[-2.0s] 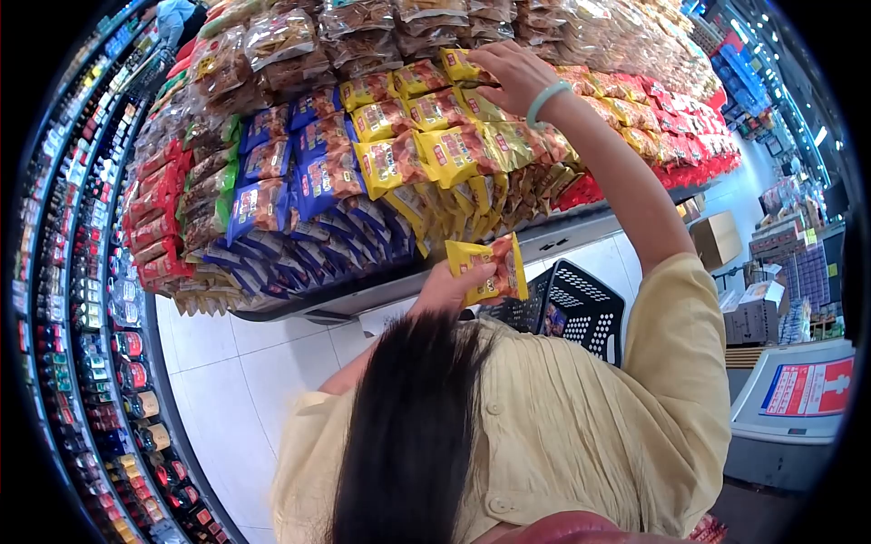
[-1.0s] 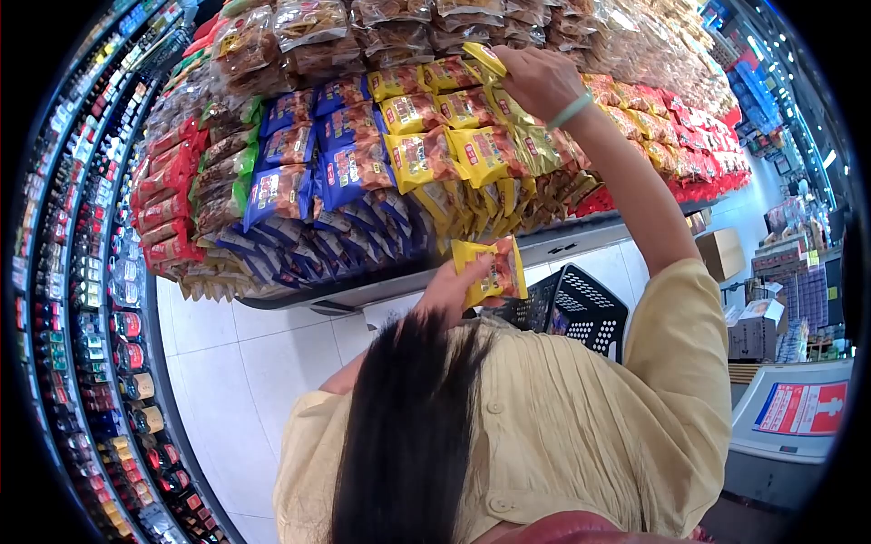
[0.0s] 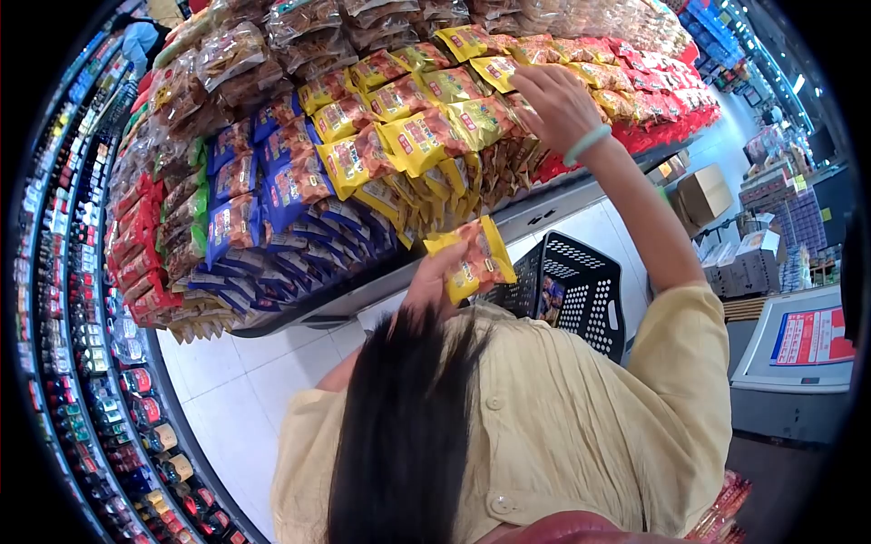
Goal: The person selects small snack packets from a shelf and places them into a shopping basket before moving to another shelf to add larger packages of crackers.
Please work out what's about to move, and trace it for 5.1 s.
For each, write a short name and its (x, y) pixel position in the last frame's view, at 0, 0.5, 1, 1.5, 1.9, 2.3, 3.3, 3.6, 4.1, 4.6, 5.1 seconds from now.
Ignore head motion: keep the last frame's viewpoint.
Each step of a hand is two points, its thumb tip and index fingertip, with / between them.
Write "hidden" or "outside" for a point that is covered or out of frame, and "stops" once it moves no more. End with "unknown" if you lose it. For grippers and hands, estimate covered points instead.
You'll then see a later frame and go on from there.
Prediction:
bunch of yellow snack packets: (472, 258) (455, 264) (462, 259) (468, 249) (467, 252) (441, 259) (455, 257) (464, 256) (474, 259) (475, 264) (544, 285)
yellow snack packet: (498, 72) (491, 69) (490, 97) (473, 258) hidden hidden hidden hidden hidden hidden hidden
yellow snack packet: (470, 41) (470, 41) (470, 41) (470, 41) (470, 41) (470, 41) (459, 42) (459, 37) (449, 49) (475, 53) (613, 261)
left hand: (457, 243)/(474, 229) (444, 241)/(461, 233) (443, 232)/(469, 230) (434, 235)/(475, 221) (463, 244)/(481, 226) (447, 260)/(469, 237) (441, 250)/(461, 248) (440, 249)/(461, 252) (441, 248)/(461, 248) (445, 245)/(466, 253) (513, 264)/(521, 279)
right hand: (522, 106)/(515, 83) (515, 76)/(504, 64) (515, 105)/(498, 79) (497, 264)/(480, 234) (491, 159)/(483, 136) (490, 44)/(467, 27) (480, 49)/(467, 26) (482, 42)/(466, 29) (474, 59)/(470, 46) (500, 67)/(486, 37) (622, 261)/(620, 251)

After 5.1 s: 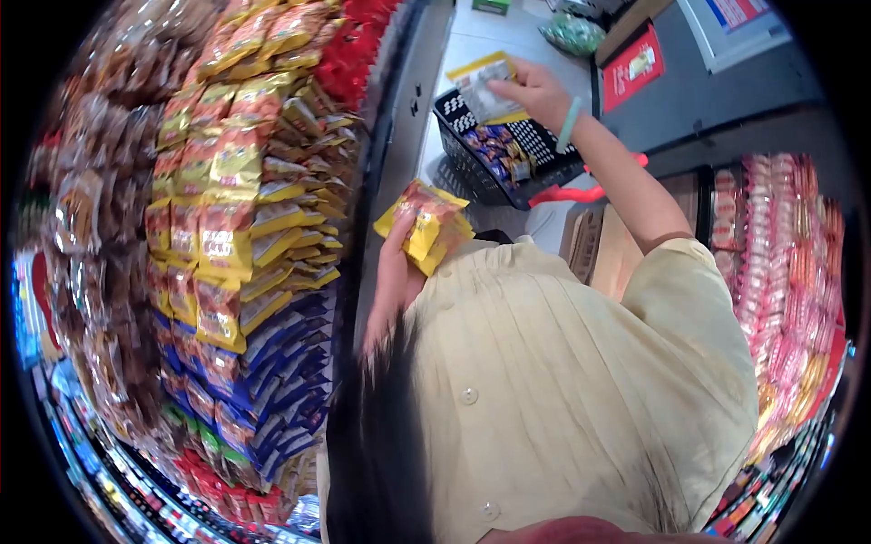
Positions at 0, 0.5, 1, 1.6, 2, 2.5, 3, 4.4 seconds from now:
black shopping basket with red handle: (510, 150) (510, 150) (510, 150) (510, 150) (510, 150) (510, 150) (510, 150) (523, 175)
bunch of yellow snack packets: (426, 224) (509, 114) (514, 90) (508, 98) (505, 109) (499, 104) hidden hidden
yellow snack packet: (489, 88) (508, 145) (517, 135) (523, 149) (523, 149) (523, 149) hidden hidden
left hand: (402, 209)/(427, 203) (488, 129)/(494, 133) (498, 117)/(502, 125) (499, 115)/(493, 125) (500, 129)/(490, 133) (504, 138)/(500, 138) (500, 169)/(497, 169) (453, 324)/(450, 323)
right hand: (490, 87)/(480, 78) (511, 131)/(510, 131) (521, 118)/(517, 122) (506, 117)/(497, 124) (503, 126)/(501, 137) (506, 164)/(510, 167) (522, 178)/(524, 181) (582, 206)/(592, 205)

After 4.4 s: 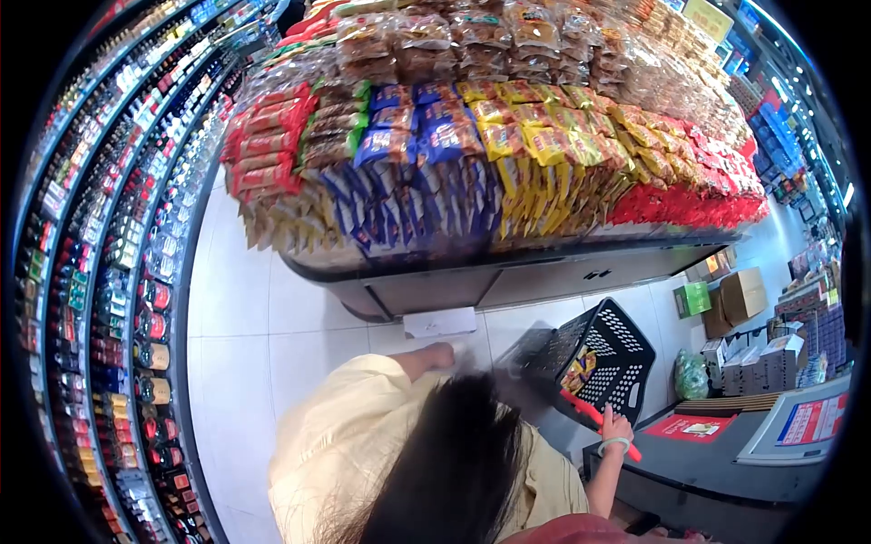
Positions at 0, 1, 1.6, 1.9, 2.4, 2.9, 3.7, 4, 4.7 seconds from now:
black shopping basket with red handle: (603, 360) (539, 404) (532, 444) (506, 456) (436, 452) (361, 447) (325, 468) (306, 446) (266, 418)
left hand: (452, 362)/(449, 361) (396, 359)/(396, 358) (355, 369)/(355, 370) (335, 388)/(336, 386) (320, 377)/(321, 378) (295, 371)/(304, 374) (260, 379)/(267, 378) (251, 362)/(258, 362) (245, 309)/(251, 310)
right hand: (609, 408)/(609, 420) (537, 463)/(536, 475) (499, 475)/(496, 484) (465, 491)/(466, 501) (382, 482)/(382, 493) (290, 451)/(297, 466) (274, 453)/(281, 464) (266, 449)/(273, 459) (248, 404)/(253, 415)

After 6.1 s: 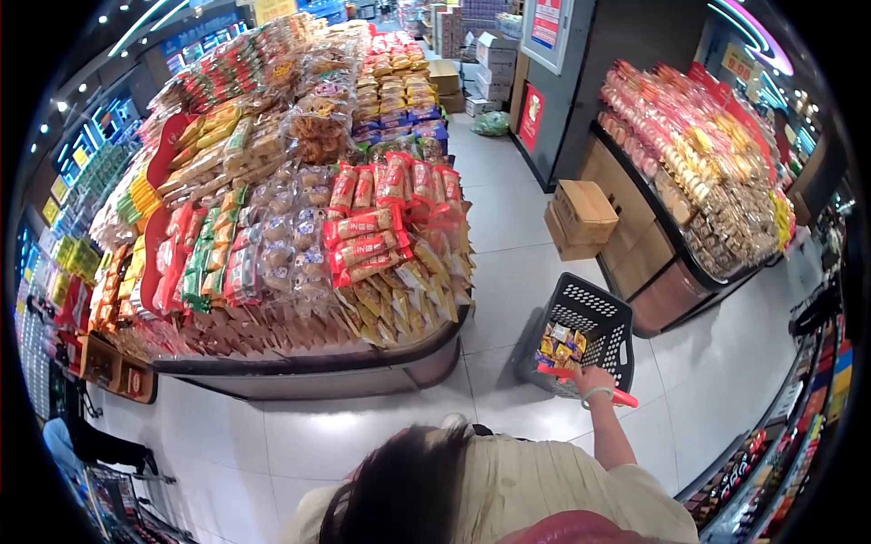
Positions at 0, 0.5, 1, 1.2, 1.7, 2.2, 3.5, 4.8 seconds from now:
black shopping basket with red handle: (582, 336) (591, 392) (559, 448) (533, 461) (493, 495) (452, 531) outside (243, 525)
left hand: (424, 435)/(425, 437) (422, 450)/(422, 451) (407, 457)/(407, 458) (374, 454)/(375, 456) (311, 466)/(313, 460) outside/(395, 541) (308, 537)/(312, 538) (234, 509)/(235, 506)
right hand: (578, 365)/(584, 379) (542, 401)/(548, 413) (499, 476)/(510, 478) (487, 490)/(498, 498) (454, 503)/(469, 509) (394, 543)/(404, 534) outside (230, 520)/(237, 524)

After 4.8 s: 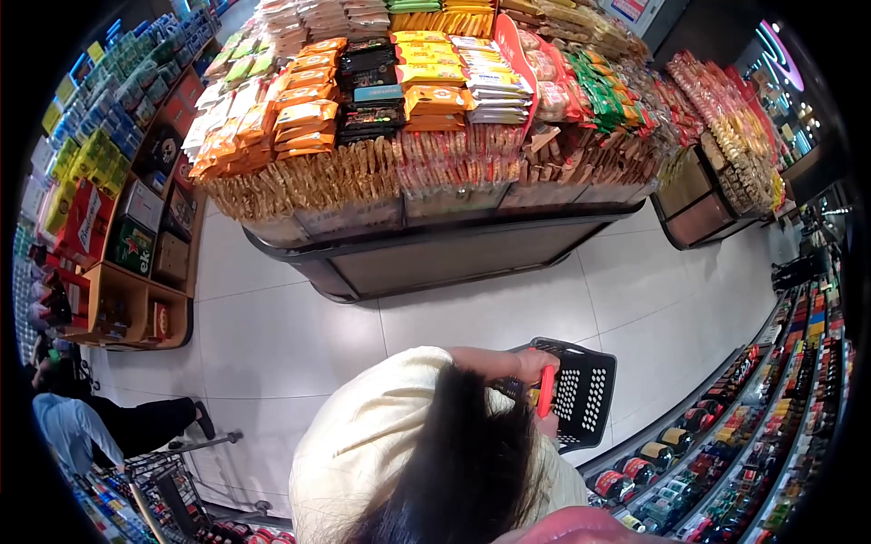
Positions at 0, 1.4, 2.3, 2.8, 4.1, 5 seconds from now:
black shopping basket with red handle: (569, 392) (428, 403) (362, 416) (313, 382) (260, 386) (247, 407)
left hand: (546, 382)/(550, 374) (391, 415)/(403, 419) (336, 406)/(342, 405) (284, 394)/(292, 390) (226, 408)/(229, 409) (231, 452)/(238, 449)
right hand: (528, 408)/(530, 411) (393, 451)/(401, 455) (315, 434)/(322, 439) (266, 421)/(273, 425) (224, 444)/(237, 445) (238, 483)/(244, 482)

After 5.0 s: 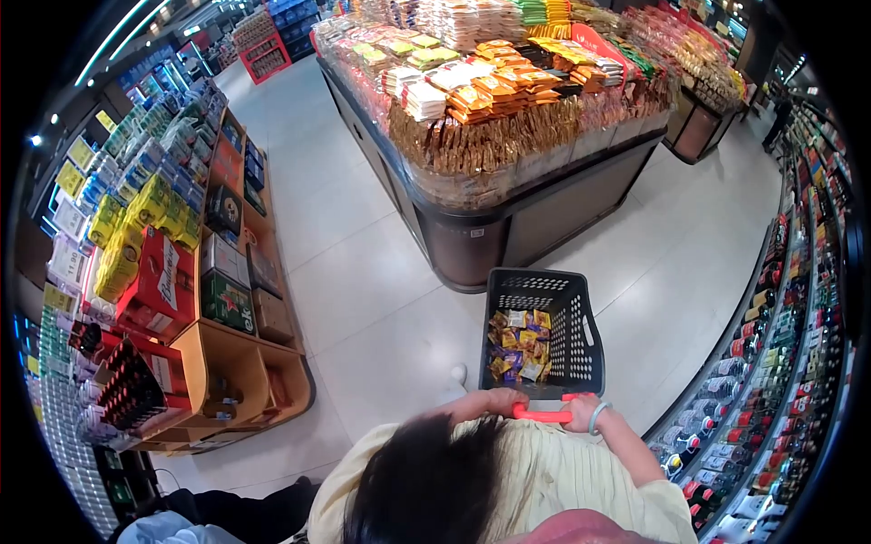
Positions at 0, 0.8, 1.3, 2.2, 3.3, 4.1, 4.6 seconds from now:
black shopping basket with red handle: (540, 335) (505, 328) (479, 320) (474, 328) (411, 299) (362, 252) (351, 223)
left hand: (518, 418)/(524, 410) (520, 423)/(519, 406) (505, 412)/(503, 394) (514, 416)/(508, 401) (445, 364)/(442, 356) (376, 315)/(381, 302) (355, 284)/(359, 274)
right hand: (565, 424)/(566, 422) (567, 393)/(573, 384) (545, 376)/(550, 363) (548, 374)/(551, 358) (476, 324)/(474, 315) (403, 279)/(410, 273) (373, 247)/(378, 241)

